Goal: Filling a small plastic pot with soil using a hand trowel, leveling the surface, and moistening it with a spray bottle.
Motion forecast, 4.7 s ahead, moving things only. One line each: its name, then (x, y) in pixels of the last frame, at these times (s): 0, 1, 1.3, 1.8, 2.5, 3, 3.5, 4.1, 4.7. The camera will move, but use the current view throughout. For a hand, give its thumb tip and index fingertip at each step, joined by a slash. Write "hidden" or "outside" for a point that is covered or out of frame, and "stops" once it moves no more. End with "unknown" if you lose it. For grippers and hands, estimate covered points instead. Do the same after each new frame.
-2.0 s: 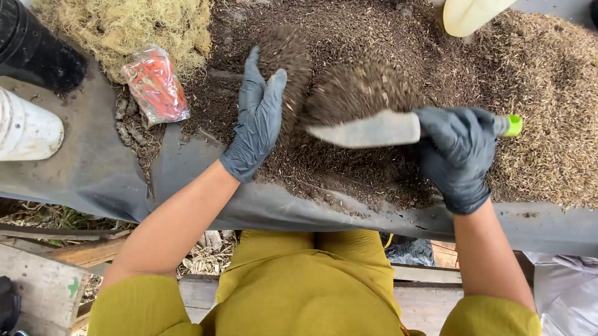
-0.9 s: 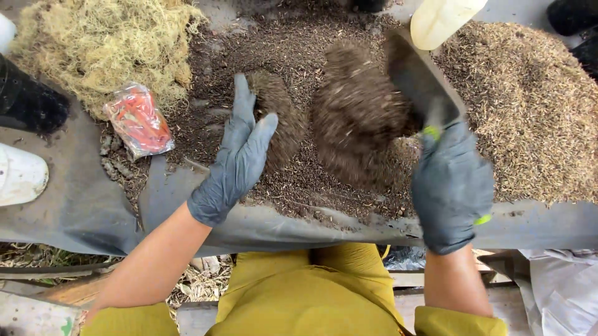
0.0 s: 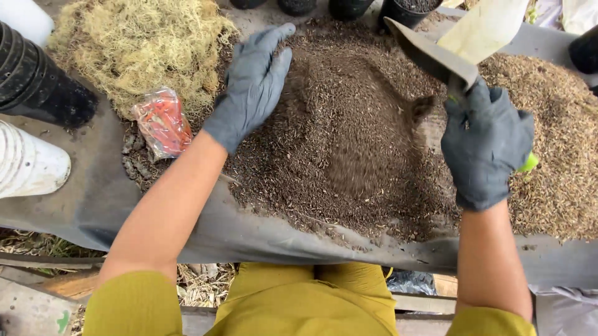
metal hand trowel with green and grey handle: (448, 67) (434, 45) (369, 113) (455, 145) (358, 176) (291, 221) (399, 150) (355, 172) (439, 246)
left hand: (287, 53)/(291, 26) (306, 30)/(339, 40) (277, 60)/(305, 59) (268, 76)/(282, 61) (258, 65)/(292, 62) (248, 63)/(277, 46) (253, 61)/(270, 39) (253, 63)/(292, 58) (264, 69)/(290, 59)
right hand: (453, 97)/(465, 82) (441, 62)/(457, 73) (411, 108)/(386, 89) (453, 162)/(485, 163) (382, 180)/(384, 167) (321, 239)/(311, 209) (398, 172)/(415, 176) (390, 182)/(382, 157) (453, 256)/(466, 252)

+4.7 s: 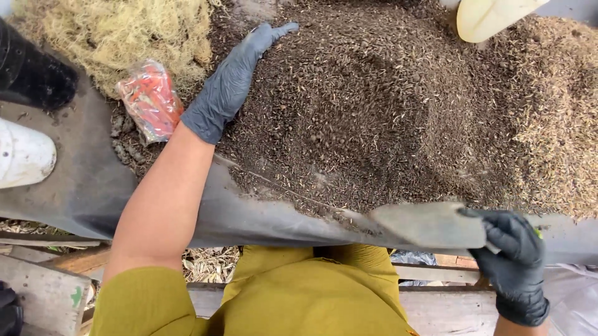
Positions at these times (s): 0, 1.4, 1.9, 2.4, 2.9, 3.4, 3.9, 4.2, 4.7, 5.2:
metal hand trowel with green and grey handle: (450, 227) (470, 24) (410, 4) outside (402, 96) (513, 121) (437, 126) (386, 216) (505, 80) (479, 78)
left hand: (263, 35)/(292, 22) (326, 29)/outside outside outside (284, 51)/(296, 30) (283, 48)/(299, 32) (261, 26)/(288, 33) (283, 46)/(294, 28) (281, 39)/(295, 19) (286, 45)/(292, 21)
right hand: (464, 237)/(479, 234) (477, 64)/(490, 63) (409, 20)/(418, 44) (487, 22)/(500, 4) (453, 99)/(420, 75) (514, 149)/(537, 123) (443, 142)/(463, 125) (410, 227)/(410, 208) (506, 105)/(522, 95) (471, 101)/(475, 109)

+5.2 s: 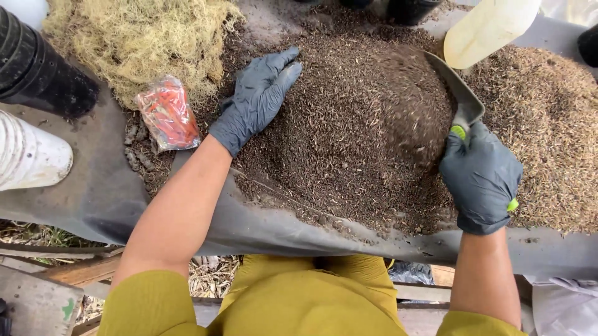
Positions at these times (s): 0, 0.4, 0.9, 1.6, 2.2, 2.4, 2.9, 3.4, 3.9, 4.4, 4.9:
metal hand trowel with green and grey handle: (465, 101) (458, 51) (411, 49) (435, 54) (424, 65) (440, 75) (449, 131) (386, 211) (367, 177) (443, 135) (450, 179)
left hand: (295, 68)/(299, 48) (297, 69)/(296, 45) (285, 55)/(286, 39) (294, 63)/(308, 33) (326, 111)/(345, 82) (305, 85)/(321, 47) (298, 77)/(303, 49) (291, 74)/(302, 51) (288, 58)/(321, 53) (287, 59)/(316, 54) (289, 60)/(320, 58)
right hand: (459, 121)/(464, 129) (472, 65)/(489, 63) (413, 61)/(436, 106) (437, 70)/(459, 82) (432, 93)/(442, 115) (446, 102)/(459, 83) (455, 140)/(468, 137) (416, 213)/(403, 198) (388, 186)/(382, 179) (438, 153)/(451, 166) (465, 165)/(462, 159)

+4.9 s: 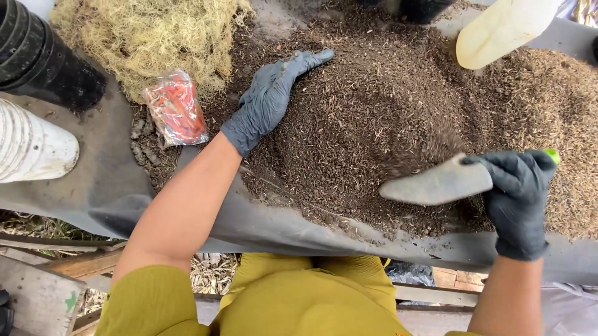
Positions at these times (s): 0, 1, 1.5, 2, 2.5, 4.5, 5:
metal hand trowel with green and grey handle: (458, 180) (464, 80) (455, 52) (441, 34) (373, 21) (455, 99) (495, 91)
small black plastic pot: hidden hidden hidden hidden hidden outside (314, 96)
left hand: (300, 54)/(331, 53) (297, 59)/(295, 37) (295, 62)/(296, 39) (294, 57)/(293, 34) (294, 46)/(286, 34) outside (345, 112)/(323, 96)
right hand: (474, 167)/(471, 160) (458, 115)/(462, 111) (477, 87)/(468, 54) (454, 57)/(460, 63) (378, 42)/(384, 49) (462, 111)/(468, 104) (500, 108)/(519, 110)

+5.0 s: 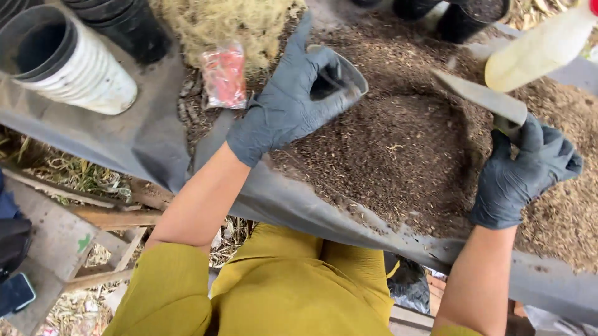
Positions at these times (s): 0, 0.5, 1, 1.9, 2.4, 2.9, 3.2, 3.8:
metal hand trowel with green and grey handle: (495, 102) (515, 142) (433, 129) (436, 68) (433, 53) (409, 40) (395, 64) (403, 41)
small black plastic pot: (334, 77) (327, 59) (329, 66) (334, 74) (333, 76) (337, 81) stops
left hand: (359, 94)/(341, 77) (342, 92)/(310, 17) (343, 101)/(316, 28) (350, 116)/(333, 41) (341, 119)/(332, 41) (337, 122)/(339, 45) (335, 119)/(337, 43) (340, 118)/(342, 46)
right hand: (499, 118)/(516, 119) (547, 157)/(561, 154) (434, 130)/(450, 126) (442, 67)/(471, 61) (486, 54)/(498, 88) (470, 47)/(435, 9) (416, 46)/(425, 65) (430, 23)/(427, 25)

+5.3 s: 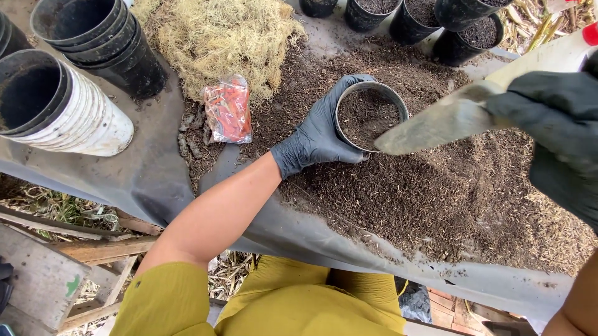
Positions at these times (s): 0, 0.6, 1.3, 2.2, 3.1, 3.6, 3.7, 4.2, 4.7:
metal hand trowel with green and grey handle: (458, 114) (446, 107) (532, 69) (432, 101) stops
small black plastic pot: (372, 117) (370, 117) (373, 117) (391, 112) stops
small tuft of pale moss: hidden hidden hidden hidden hidden (396, 82) (410, 103) (399, 116) (392, 116)
left hand: (371, 151)/(373, 79) (374, 153)/(380, 85) (374, 154)/(375, 82) (354, 117)/(325, 46) (205, 20)/(213, 8) (384, 70)/(387, 65) (403, 91)/(402, 86) (391, 112)/(384, 119) (388, 116)/(388, 110)
right hand: (545, 143)/(493, 97) (492, 111)/(473, 86) (558, 93)/(561, 80) (482, 116)/(474, 115) (476, 119)/(481, 125) (473, 121)/(481, 124) (474, 121)/(481, 123) (471, 122)/(481, 121) (467, 122)/(475, 123)

